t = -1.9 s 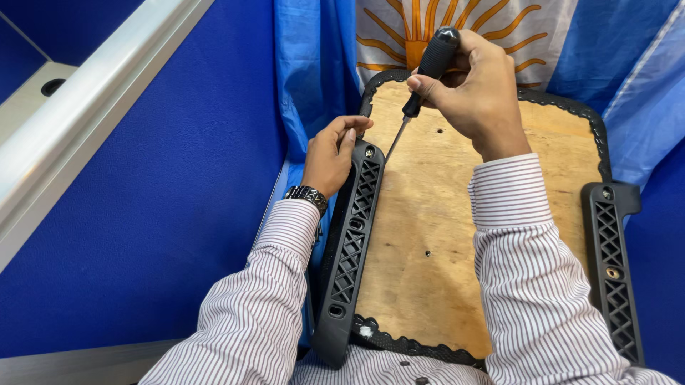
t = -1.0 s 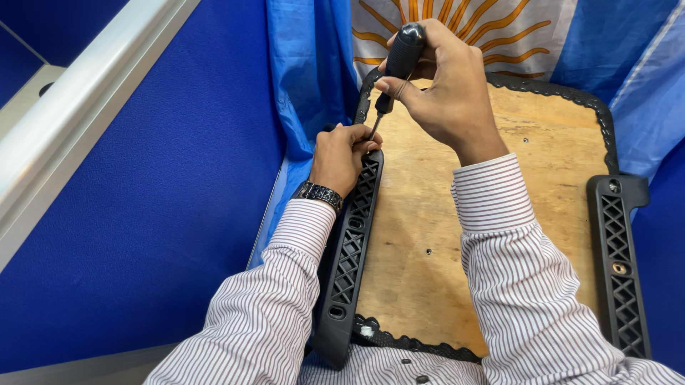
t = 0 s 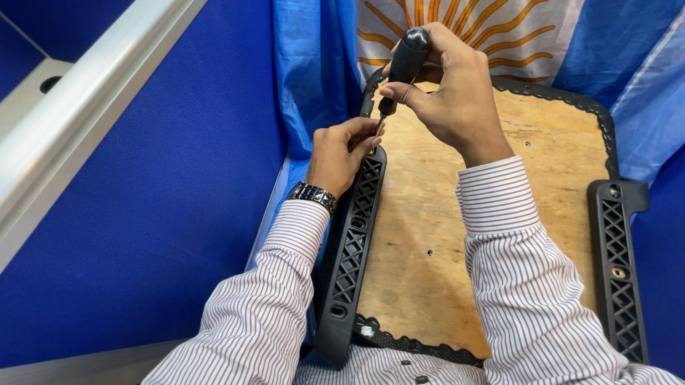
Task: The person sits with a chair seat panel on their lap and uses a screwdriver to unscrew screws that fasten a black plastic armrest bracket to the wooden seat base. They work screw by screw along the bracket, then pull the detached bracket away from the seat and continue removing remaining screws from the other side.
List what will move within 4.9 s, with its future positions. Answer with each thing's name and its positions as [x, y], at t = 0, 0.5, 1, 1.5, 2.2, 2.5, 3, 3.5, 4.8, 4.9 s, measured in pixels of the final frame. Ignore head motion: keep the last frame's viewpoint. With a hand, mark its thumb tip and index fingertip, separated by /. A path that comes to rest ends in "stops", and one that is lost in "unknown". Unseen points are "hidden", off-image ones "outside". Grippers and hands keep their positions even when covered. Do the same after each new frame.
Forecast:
left hand: [379, 137]/[381, 121] [370, 139]/[381, 132] [374, 136]/[380, 132] [372, 138]/[379, 133] [374, 142]/[385, 136] [370, 142]/[381, 132] [370, 127]/[374, 117] [379, 143]/[382, 135] [371, 135]/[379, 125] [371, 136]/[380, 126]
right hand: [381, 86]/[402, 54] [373, 92]/[400, 57] [372, 90]/[385, 47] [378, 87]/[396, 51] [405, 32]/[402, 54] [400, 32]/[406, 73] [396, 28]/[405, 65] [369, 52]/[390, 83] [393, 82]/[401, 51] [389, 82]/[398, 52]

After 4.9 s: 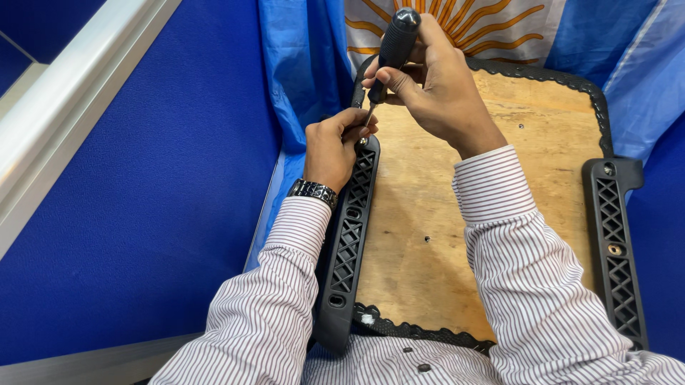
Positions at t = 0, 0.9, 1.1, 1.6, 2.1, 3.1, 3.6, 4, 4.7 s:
black-handled screwdriver: [383, 79] [377, 86] [376, 87] [379, 87] [375, 84] [406, 70] [391, 80] stops
left hand: [364, 125]/[372, 116] [361, 127]/[373, 120] [363, 127]/[373, 122] [370, 116]/[376, 108] [367, 121]/[372, 113] [351, 123]/[351, 105] [369, 129]/[369, 124] [359, 124]/[369, 115] [369, 125]/[369, 114]
right hand: [379, 68]/[387, 37] [366, 82]/[382, 44] [365, 81]/[385, 47] [376, 82]/[372, 57] [368, 84]/[377, 50] [404, 58]/[426, 37] [378, 75]/[411, 44] [379, 76]/[400, 45] [379, 76]/[403, 48]

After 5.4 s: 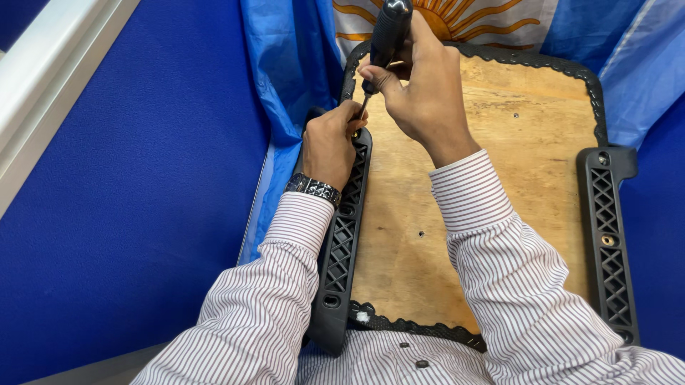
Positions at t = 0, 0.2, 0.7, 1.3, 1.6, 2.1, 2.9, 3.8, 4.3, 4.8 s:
black-handled screwdriver: [377, 71] [377, 69] [378, 69] [361, 75] [378, 76] [381, 81] [381, 76] [380, 77] [375, 72] [383, 79]
left hand: [360, 117]/[359, 112] [359, 117]/[359, 109] [368, 111]/[365, 98] [360, 117]/[367, 112] [356, 122]/[368, 119] [358, 119]/[368, 120] [355, 117]/[369, 119] [353, 123]/[366, 121] [359, 115]/[369, 109] [357, 117]/[370, 98]
right hand: [360, 65]/[382, 35] [362, 68]/[382, 13] [368, 74]/[375, 37] [359, 82]/[357, 57] [356, 58]/[373, 29] [370, 13]/[381, 39] [372, 12]/[381, 38] [368, 9]/[382, 49] [357, 16]/[379, 46] [376, 21]/[392, 34]

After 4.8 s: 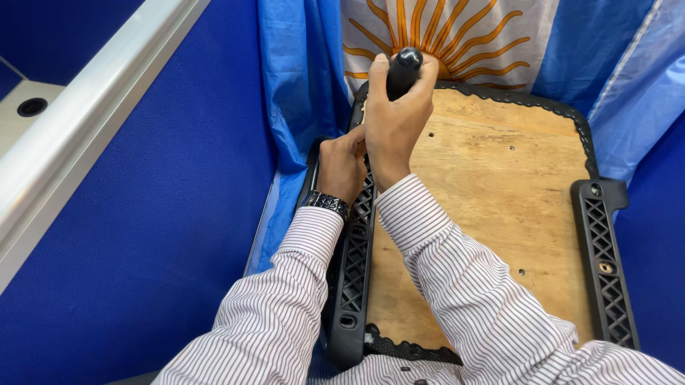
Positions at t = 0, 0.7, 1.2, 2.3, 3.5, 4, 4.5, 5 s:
black-handled screwdriver: [387, 108] [377, 103] [370, 109] [371, 110] [450, 123] [441, 132] [468, 122] [438, 115]
black plastic armrest bracket: [355, 258] [359, 256] [359, 260] [361, 259] [339, 255] [344, 255] [353, 253] [350, 255]
left hand: [363, 142]/[375, 126] [366, 138]/[371, 128] [360, 147]/[371, 145] [366, 143]/[360, 145] [381, 193]/[352, 135] [384, 190]/[322, 149] [388, 173]/[368, 181] [385, 175]/[351, 189]
right hand: [380, 60]/[394, 71] [363, 70]/[375, 84] [345, 81]/[362, 87] [352, 67]/[361, 85] [461, 78]/[463, 102] [453, 86]/[456, 109] [488, 73]/[489, 102] [449, 65]/[452, 95]

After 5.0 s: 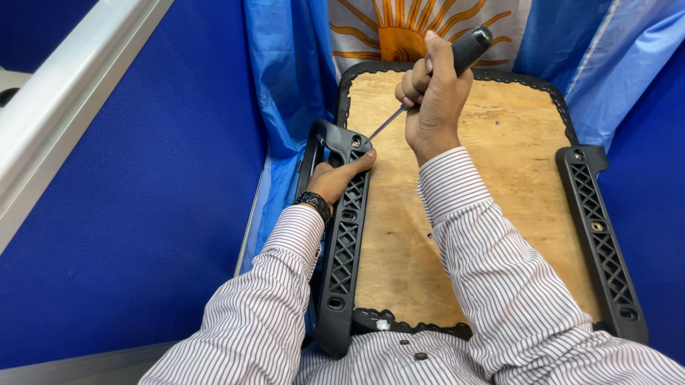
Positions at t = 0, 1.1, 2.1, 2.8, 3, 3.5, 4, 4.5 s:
black-handled screwdriver: [424, 90] [389, 89] [395, 87] [414, 82] [436, 68] [383, 120] [379, 79] [361, 84]
left hand: [373, 156]/[341, 173] [374, 154]/[331, 168] [379, 164]/[339, 149] [385, 166]/[349, 164] [384, 166]/[347, 158] [378, 169]/[339, 162] [375, 163]/[340, 161] [376, 163]/[340, 161]
right hand: [433, 36]/[437, 69] [376, 53]/[389, 62] [382, 50]/[396, 49] [415, 32]/[420, 34] [408, 41]/[417, 41] [353, 134]/[374, 122] [375, 59]/[375, 36] [330, 77]/[342, 70]

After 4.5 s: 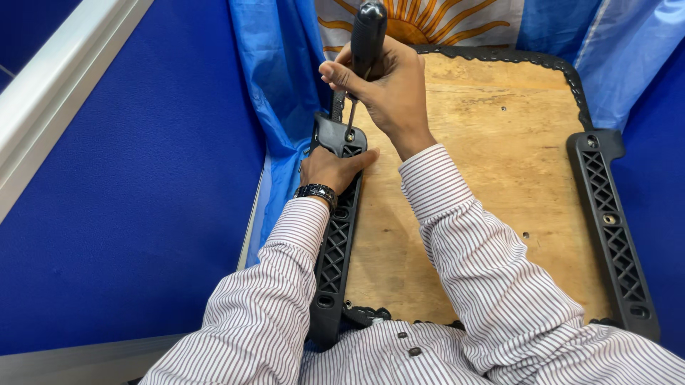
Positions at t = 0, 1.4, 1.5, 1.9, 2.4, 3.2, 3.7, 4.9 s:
black-handled screwdriver: [359, 75] [360, 73] [356, 72] [361, 72] [366, 63] [361, 65] [362, 65] [358, 70]
right hand: [327, 68]/[339, 61] [354, 7]/[359, 46] [349, 9]/[352, 54] [351, 57]/[353, 31] [355, 29]/outside [350, 25]/[346, 3] [363, 26]/[355, 5] [351, 80]/[343, 73]

